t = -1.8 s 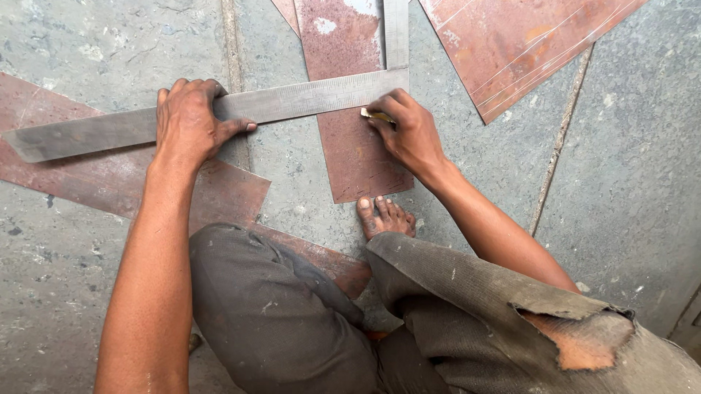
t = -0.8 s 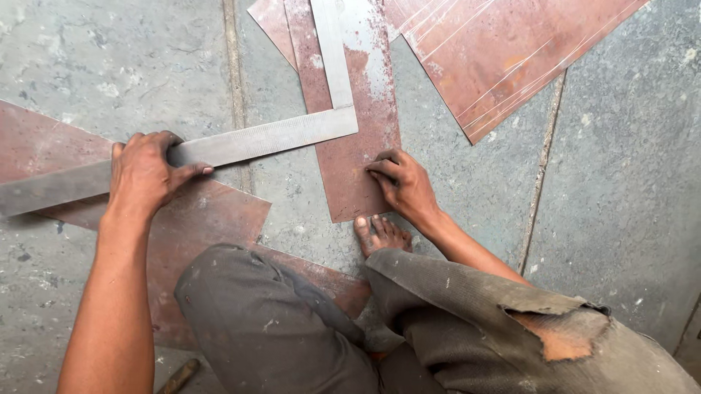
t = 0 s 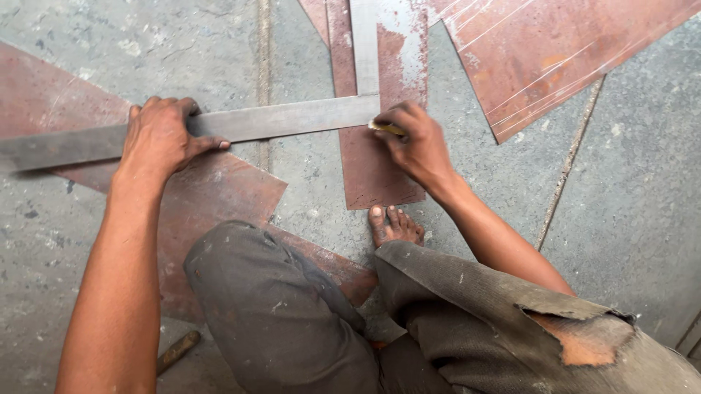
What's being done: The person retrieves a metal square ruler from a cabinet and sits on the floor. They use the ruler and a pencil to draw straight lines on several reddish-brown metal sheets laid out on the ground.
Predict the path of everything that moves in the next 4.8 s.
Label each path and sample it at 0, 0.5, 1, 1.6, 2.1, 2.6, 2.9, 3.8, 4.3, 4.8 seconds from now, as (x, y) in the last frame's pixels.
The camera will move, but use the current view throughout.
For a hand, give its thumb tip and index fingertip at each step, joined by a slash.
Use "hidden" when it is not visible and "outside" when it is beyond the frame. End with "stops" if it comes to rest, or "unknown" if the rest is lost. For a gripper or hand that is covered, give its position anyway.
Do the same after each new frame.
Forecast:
L-shaped steel square ruler: (245, 124) (248, 123) (290, 117) (293, 112) (293, 111) (293, 111) (294, 111) (293, 110) (249, 116) (251, 118)
small yellow pencil: (386, 128) (362, 130) (435, 112) (431, 114) (393, 136) (392, 133) (398, 133) (393, 130) (396, 138) (351, 132)
left hand: (229, 146)/(197, 115) (232, 149)/(198, 114) (271, 141)/(242, 106) (280, 135)/(251, 98) (279, 136)/(251, 100) (277, 135)/(249, 99) (275, 136)/(247, 100) (276, 136)/(247, 102) (226, 143)/(197, 108) (230, 144)/(199, 109)
right hand: (378, 131)/(377, 123) (363, 133)/(364, 131) (439, 113)/(436, 115) (437, 113)/(432, 115) (387, 130)/(385, 128) (384, 138)/(388, 128) (390, 137)/(394, 126) (387, 130)/(389, 130) (390, 142)/(392, 131) (350, 132)/(351, 128)

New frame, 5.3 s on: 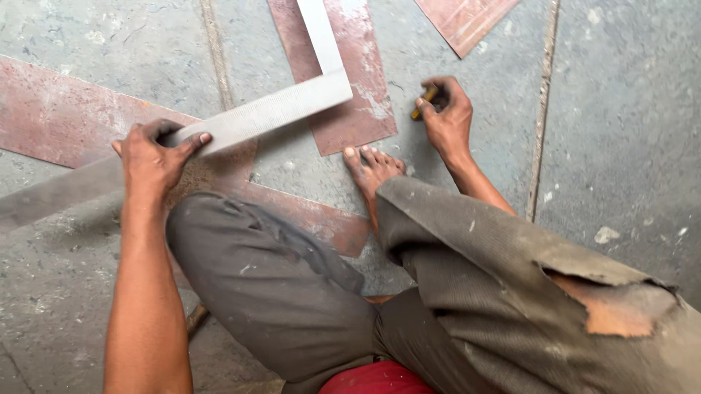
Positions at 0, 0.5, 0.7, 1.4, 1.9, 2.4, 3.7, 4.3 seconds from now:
L-shaped steel square ruler: (228, 128) (253, 158) (258, 162) (262, 164) (265, 164) (248, 169) (247, 173) (232, 176)
small yellow pencil: (424, 102) (441, 136) (426, 129) (386, 46) (389, 74) (391, 103) (333, 25) (377, 86)
left hand: (206, 136)/(179, 130) (241, 154)/(221, 161) (243, 158)/(222, 166) (248, 161)/(227, 169) (250, 160)/(227, 169) (234, 166)/(217, 170) (233, 168)/(214, 172) (218, 172)/(201, 177)
right hand: (420, 100)/(423, 87) (445, 141)/(442, 132) (430, 134)/(424, 129) (393, 57)/(391, 45) (377, 124)/(368, 97) (402, 118)/(398, 101) (346, 29)/(333, 9) (388, 107)/(378, 83)

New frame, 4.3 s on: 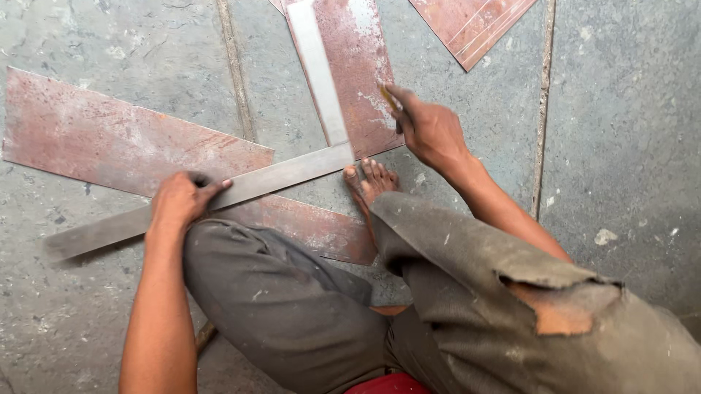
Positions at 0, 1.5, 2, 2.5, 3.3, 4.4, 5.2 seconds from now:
L-shaped steel square ruler: (242, 187) (240, 189) (243, 187) (215, 159) (170, 143) (278, 163) (279, 162)
small yellow pencil: (389, 98) hidden (367, 170) (398, 167) hidden (423, 108) (386, 71)
rectangular reddish-brown metal sheet: (344, 55) (344, 55) (344, 55) (339, 35) (292, 109) (280, 118) (280, 118)
left hand: (229, 184)/(210, 190) (228, 186)/(202, 190) (231, 182)/(207, 185) (185, 173)/(171, 188) (137, 174)/(142, 196) (264, 155)/(239, 159) (266, 153)/(245, 163)
right hand: (400, 118)/(389, 96) (357, 120)/(350, 100) (381, 181)/(369, 156) (399, 141)/(393, 147) (370, 57)/(392, 49) (426, 116)/(422, 100) (392, 80)/(385, 54)

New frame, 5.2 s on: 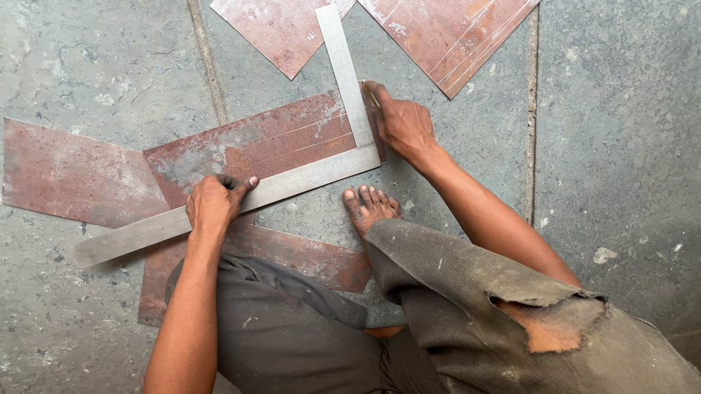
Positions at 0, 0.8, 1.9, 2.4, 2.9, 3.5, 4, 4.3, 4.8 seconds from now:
L-shaped steel square ruler: (271, 189) (267, 188) (269, 187) (253, 153) (257, 141) (264, 138) stops
small yellow pencil: (372, 97) hidden hidden (439, 130) (442, 148) (358, 133) (365, 131) (353, 131) (344, 132)
left hand: (257, 181)/(238, 191) (257, 178)/(234, 190) (256, 179)/(234, 189) (253, 177)/(221, 155) (253, 165)/(224, 139) (258, 161)/(232, 135) stops
right hand: (379, 106)/(371, 80) (379, 129)/(372, 111) (381, 144)/(374, 121) (429, 131)/(427, 128) (433, 146)/(430, 138) (352, 141)/(352, 130) (371, 148)/(377, 150) (351, 142)/(351, 135) (349, 134)/(351, 133)

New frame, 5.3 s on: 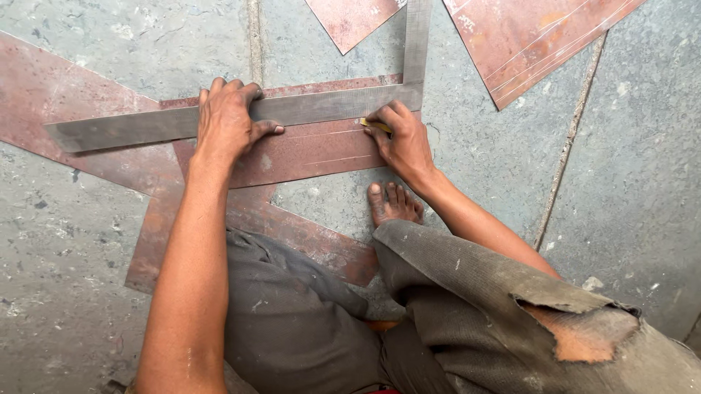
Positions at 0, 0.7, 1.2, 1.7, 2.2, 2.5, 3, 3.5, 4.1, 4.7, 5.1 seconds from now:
L-shaped steel square ruler: (294, 109) (243, 114) (226, 123) (233, 122) (236, 121) (236, 120) (234, 121) (234, 123) (248, 163) (257, 164) (260, 165)
small yellow pencil: (376, 125) (410, 132) (400, 134) (335, 127) (332, 130) (332, 129) (349, 132) (340, 130) (425, 150) (403, 111) (404, 120)
left hand: (283, 135)/(261, 99) (235, 141)/(217, 103) (220, 149)/(196, 113) (219, 146)/(198, 109) (220, 145)/(199, 109) (221, 145)/(200, 109) (223, 146)/(199, 111) (222, 145)/(198, 110) (241, 156)/(213, 152) (251, 158)/(220, 160) (252, 158)/(222, 155)
right hand: (369, 130)/(372, 122) (399, 137)/(402, 125) (406, 140)/(402, 133) (341, 132)/(340, 127) (333, 137)/(332, 129) (336, 131)/(340, 130) (349, 138)/(345, 131) (352, 147)/(350, 145) (433, 158)/(426, 142) (411, 119)/(411, 112) (389, 133)/(385, 113)

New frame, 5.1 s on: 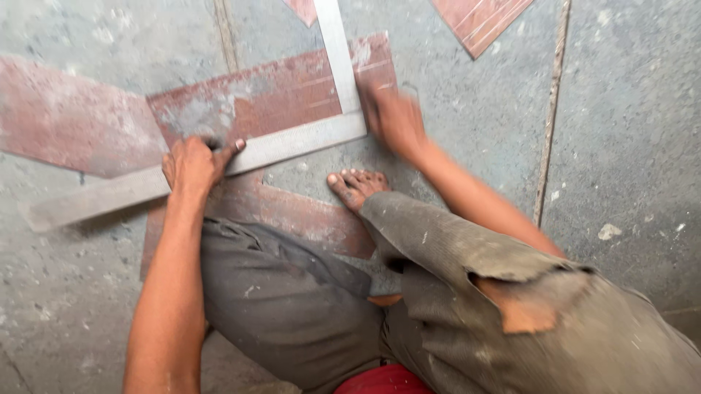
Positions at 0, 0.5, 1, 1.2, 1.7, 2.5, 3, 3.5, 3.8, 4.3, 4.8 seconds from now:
L-shaped steel square ruler: (252, 152) (251, 152) (243, 154) (245, 155) (246, 158) (236, 161) (238, 159) (238, 160) (240, 159) (222, 164) (241, 158)
small yellow pencil: (382, 84) (385, 95) (387, 106) (377, 85) (375, 89) (373, 96) (348, 62) (368, 67) (380, 70) (400, 75) (458, 45)
rectangular reddish-brown metal sheet: (277, 106) (277, 106) (277, 106) (277, 106) (277, 106) (277, 106) (277, 106) (277, 106) (277, 106) (281, 107) (331, 84)
left hand: (242, 145)/(215, 147) (244, 145)/(217, 147) (233, 148)/(214, 151) (235, 149)/(213, 152) (234, 149)/(213, 152) (226, 155)/(199, 154) (226, 152)/(199, 153) (229, 153)/(200, 155) (229, 152)/(202, 152) (210, 160)/(163, 149) (233, 146)/(214, 157)
right hand: (370, 100)/(363, 81) (370, 112)/(364, 93) (395, 120)/(394, 110) (386, 96)/(385, 87) (373, 144)/(361, 121) (381, 109)/(377, 89) (357, 76)/(346, 48) (356, 89)/(346, 64) (378, 151)/(364, 128) (406, 84)/(400, 84) (462, 58)/(458, 51)

